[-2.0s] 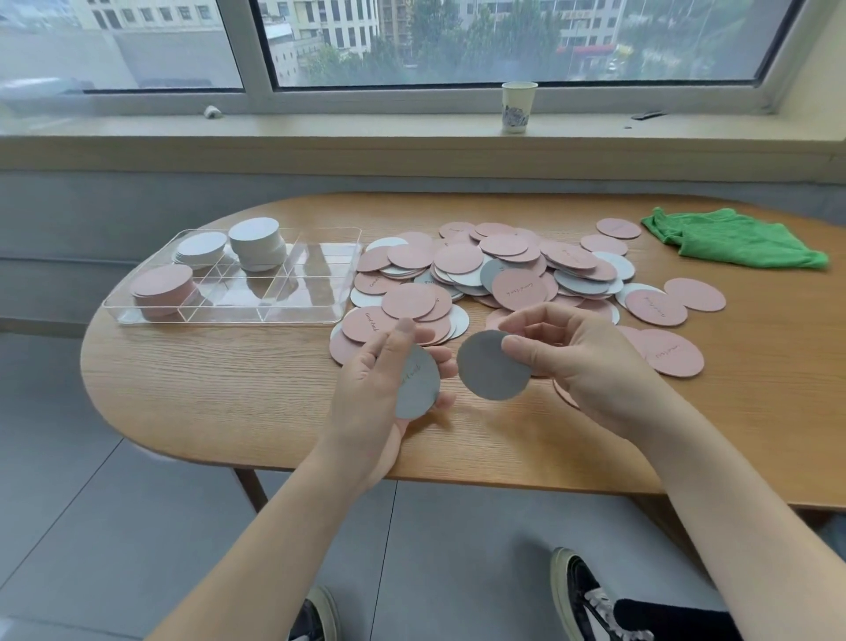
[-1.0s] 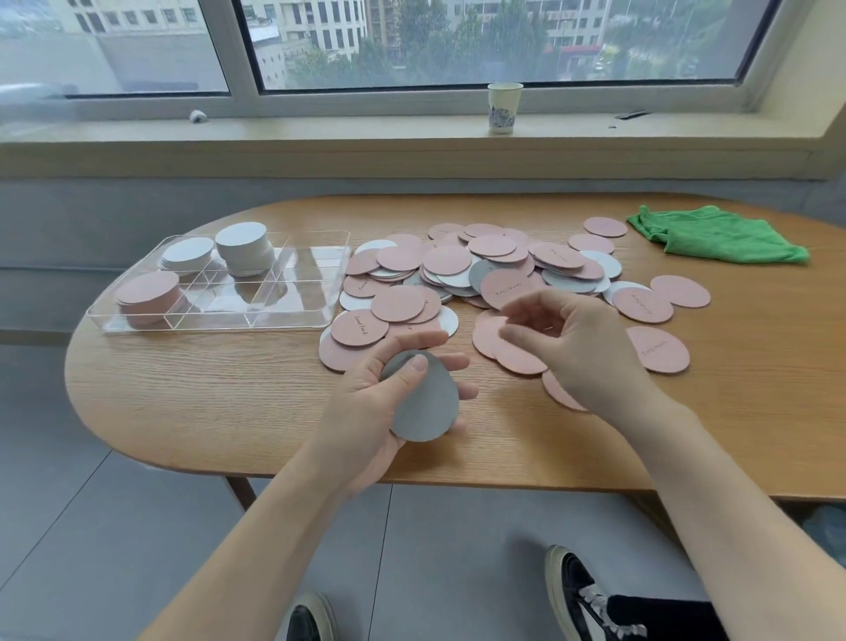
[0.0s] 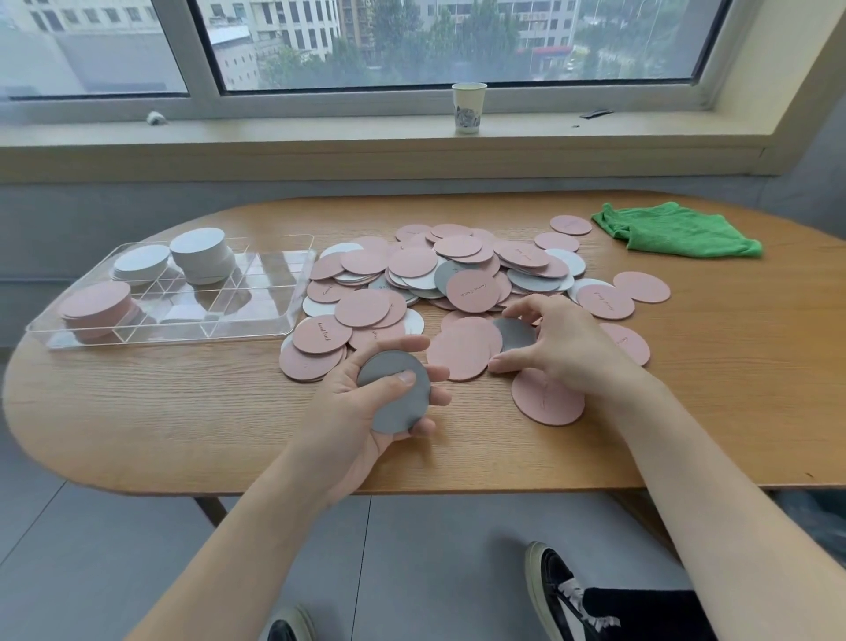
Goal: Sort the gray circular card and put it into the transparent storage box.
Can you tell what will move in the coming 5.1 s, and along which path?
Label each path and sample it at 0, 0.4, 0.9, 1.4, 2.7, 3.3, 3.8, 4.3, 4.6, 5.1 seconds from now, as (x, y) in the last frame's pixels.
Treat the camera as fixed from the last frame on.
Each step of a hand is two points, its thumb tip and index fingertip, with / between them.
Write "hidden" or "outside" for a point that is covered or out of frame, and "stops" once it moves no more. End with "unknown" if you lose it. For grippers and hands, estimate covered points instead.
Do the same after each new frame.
gray circular card: (514, 334) (524, 320) (418, 376) hidden hidden hidden hidden hidden hidden hidden
gray circular card: (534, 280) (534, 280) (534, 280) (534, 280) (532, 279) (539, 289) (426, 377) hidden hidden hidden
left hand: (420, 380)/(428, 347) (423, 376)/(425, 347) (428, 365)/(421, 343) (410, 385)/(411, 344) (425, 375)/(431, 333) (433, 369)/(430, 330) (439, 357)/(428, 333) (432, 380)/(430, 336) (429, 375)/(424, 340) (432, 373)/(427, 340)
right hand: (486, 368)/(504, 315) (524, 306)/(544, 306) (445, 372)/(448, 366) (465, 341)/(471, 341) (513, 280)/(556, 275) (549, 287)/(566, 279) (450, 365)/(455, 349) (456, 316)/(464, 312) (467, 271)/(474, 267) (454, 280)/(469, 264)

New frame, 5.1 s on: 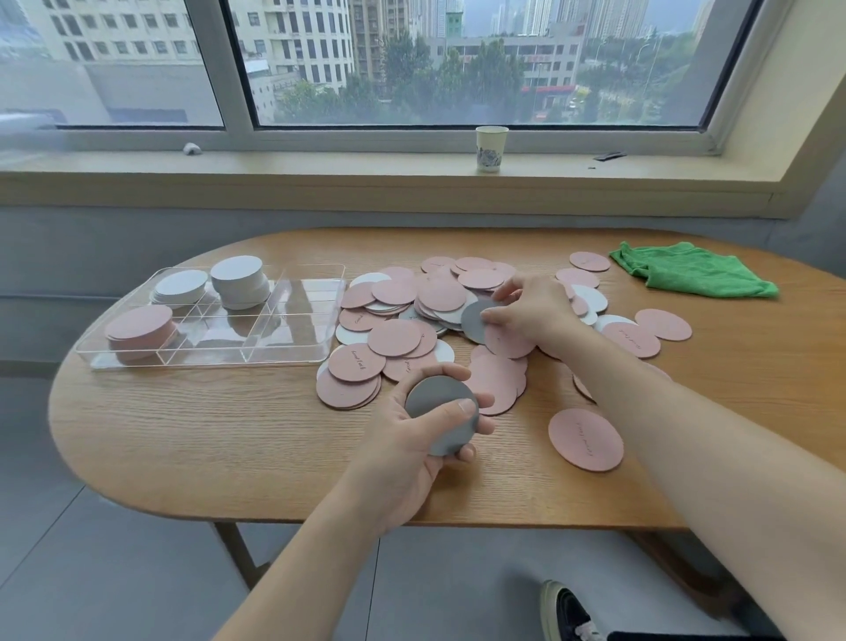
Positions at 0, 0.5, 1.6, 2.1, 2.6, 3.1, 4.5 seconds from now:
stack of gray circular cards: (442, 415) (441, 415) (449, 411) (460, 408) (394, 397) (375, 394) (357, 390)
gray circular card: (482, 321) (514, 343) hidden hidden hidden hidden hidden
left hand: (476, 406)/(468, 374) (489, 413)/(466, 372) (475, 399)/(475, 370) (488, 397)/(485, 367) (416, 382)/(417, 357) (397, 380)/(399, 356) (367, 348)/(371, 346)
right hand: (482, 313)/(497, 298) (539, 332)/(540, 329) (581, 332)/(591, 324) (563, 378)/(561, 368) (450, 326)/(448, 323) (403, 347)/(395, 344) (412, 346)/(408, 343)

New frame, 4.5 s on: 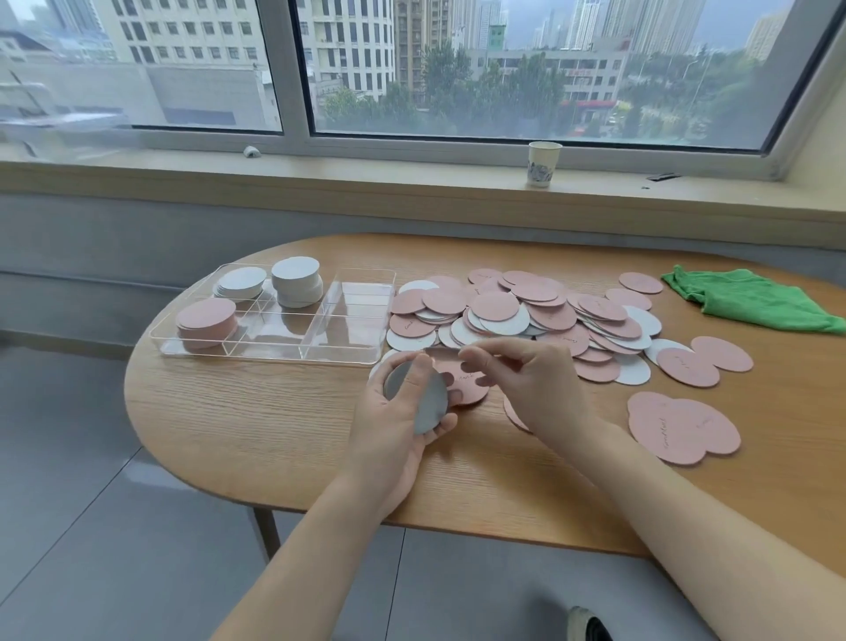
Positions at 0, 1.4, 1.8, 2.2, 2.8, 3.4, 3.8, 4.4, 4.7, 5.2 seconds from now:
stack of gray circular cards: (416, 397) (425, 404) (430, 405) (432, 404) (480, 413) (476, 409) (471, 400) stops
gray circular card: hidden hidden hidden (531, 308) (505, 386) hidden hidden hidden hidden hidden
gray circular card: hidden hidden hidden hidden hidden hidden hidden hidden (516, 302) (530, 279)
left hand: (430, 356)/(430, 354) (455, 387)/(444, 365) (454, 391)/(451, 369) (456, 391)/(451, 369) (515, 372)/(493, 368) (489, 382)/(491, 367) (489, 377)/(490, 365) stops
right hand: (470, 357)/(466, 354) (541, 338)/(545, 324) (525, 339)/(522, 327) (546, 314)/(545, 312) (530, 403)/(529, 399) (547, 343)/(543, 339) (505, 321)/(509, 296) (521, 322)/(520, 314) (500, 306)/(507, 296) (536, 260)/(540, 261)

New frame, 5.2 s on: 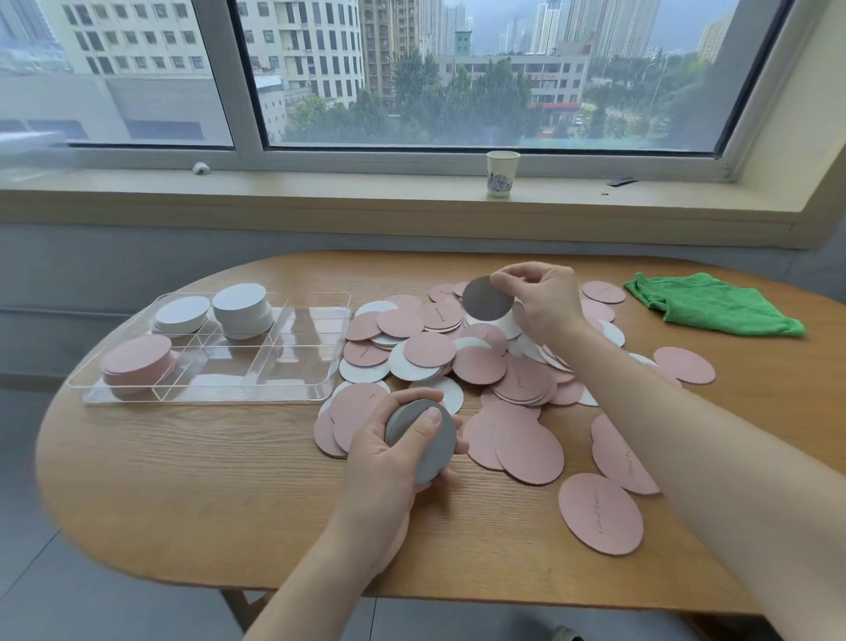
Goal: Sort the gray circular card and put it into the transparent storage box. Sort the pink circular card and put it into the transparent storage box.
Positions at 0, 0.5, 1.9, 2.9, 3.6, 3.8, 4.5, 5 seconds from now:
stack of gray circular cards: (420, 440) (419, 439) (317, 455) (236, 392) (212, 346) (211, 357) (212, 372) (212, 372)
gray circular card: (488, 299) (487, 375) hidden hidden hidden hidden hidden hidden
left hand: (435, 412)/(441, 399) (446, 396)/(439, 395) (347, 440)/(336, 392) (220, 398)/(209, 384) (158, 378)/(150, 369) (168, 392)/(161, 383) (200, 394)/(189, 378) (339, 442)/(331, 419)
right hand: (493, 279)/(497, 280) (519, 365)/(518, 372) (310, 527)/(296, 397) (251, 382)/(256, 372) (226, 335)/(236, 337) (224, 346)/(233, 348) (236, 352)/(250, 342) (404, 430)/(415, 407)

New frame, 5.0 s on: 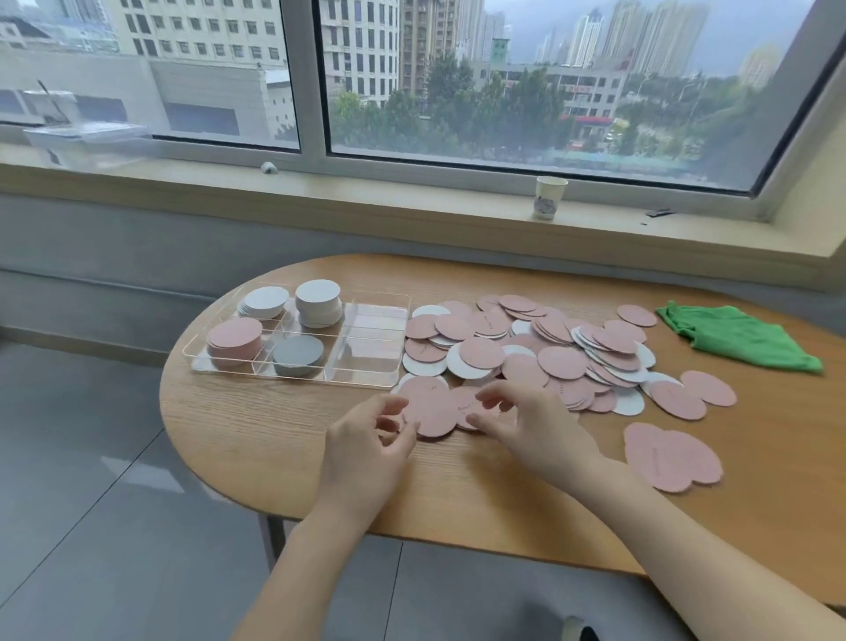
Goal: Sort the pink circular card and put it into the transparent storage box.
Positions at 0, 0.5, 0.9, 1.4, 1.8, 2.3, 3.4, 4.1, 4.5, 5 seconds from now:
pink circular card: (432, 412) (435, 413) (431, 440) (396, 428) (408, 438) (412, 439) (405, 423) (364, 428) (349, 435) (348, 436)
pink circular card: (469, 407) (469, 407) (469, 407) (469, 407) (471, 408) (461, 415) (432, 422) hidden hidden hidden
small stack of pink circular cards: hidden hidden (423, 403) (423, 403) (423, 403) (423, 403) (423, 403) (423, 403) (405, 409) (405, 413)
left hand: (416, 423)/(410, 403) (420, 437)/(415, 424) (432, 426)/(396, 374) (413, 403)/(420, 388) (425, 399)/(430, 399) (424, 403)/(432, 404) (438, 410)/(425, 394) (371, 414)/(374, 385) (361, 419)/(359, 401) (362, 417)/(360, 400)
right hand: (470, 418)/(477, 401) (426, 427)/(440, 383) (445, 426)/(448, 414) (472, 411)/(481, 383) (466, 430)/(476, 384) (465, 425)/(473, 385) (451, 419)/(448, 408) (429, 398)/(439, 379) (390, 430)/(412, 379) (390, 438)/(406, 383)

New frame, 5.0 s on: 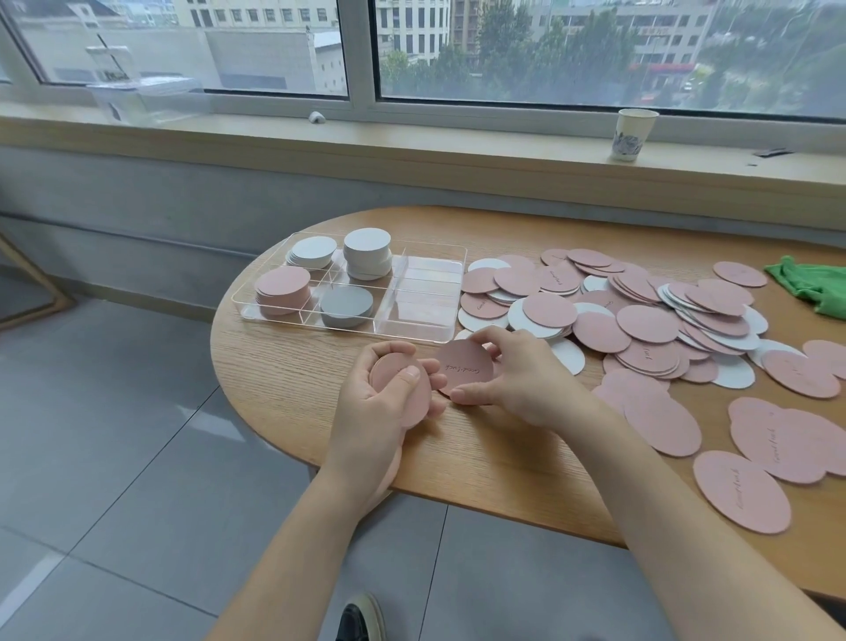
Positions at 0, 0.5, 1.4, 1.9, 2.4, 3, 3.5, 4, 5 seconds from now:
pink circular card: (399, 389) (408, 388) (496, 385) (560, 417) (649, 458) (627, 451) (597, 444) (581, 439) (586, 443)
small stack of pink circular cards: (464, 367) (481, 367) (542, 391) hidden hidden hidden hidden hidden hidden
pink circular card with writing: (742, 492) (742, 492) (742, 492) (742, 492) (753, 493) (633, 453) hidden hidden hidden
pink circular card: (662, 424) (662, 424) (662, 424) (662, 424) (662, 424) (665, 424) (667, 424) (665, 427) (595, 443)
left hand: (415, 370)/(412, 352) (420, 373)/(419, 355) (535, 369)/(526, 338) (605, 392)/(594, 381) (727, 416)/(675, 411) (606, 368)/(666, 416) (649, 451)/(641, 411) (629, 469)/(618, 409) (636, 454)/(634, 400)
right hand: (444, 396)/(462, 338) (467, 402)/(479, 348) (544, 398)/(545, 366) (695, 429)/(697, 403) (738, 516)/(738, 461) (659, 448)/(679, 441) (664, 433)/(680, 385) (651, 447)/(656, 388) (648, 390)/(655, 378)

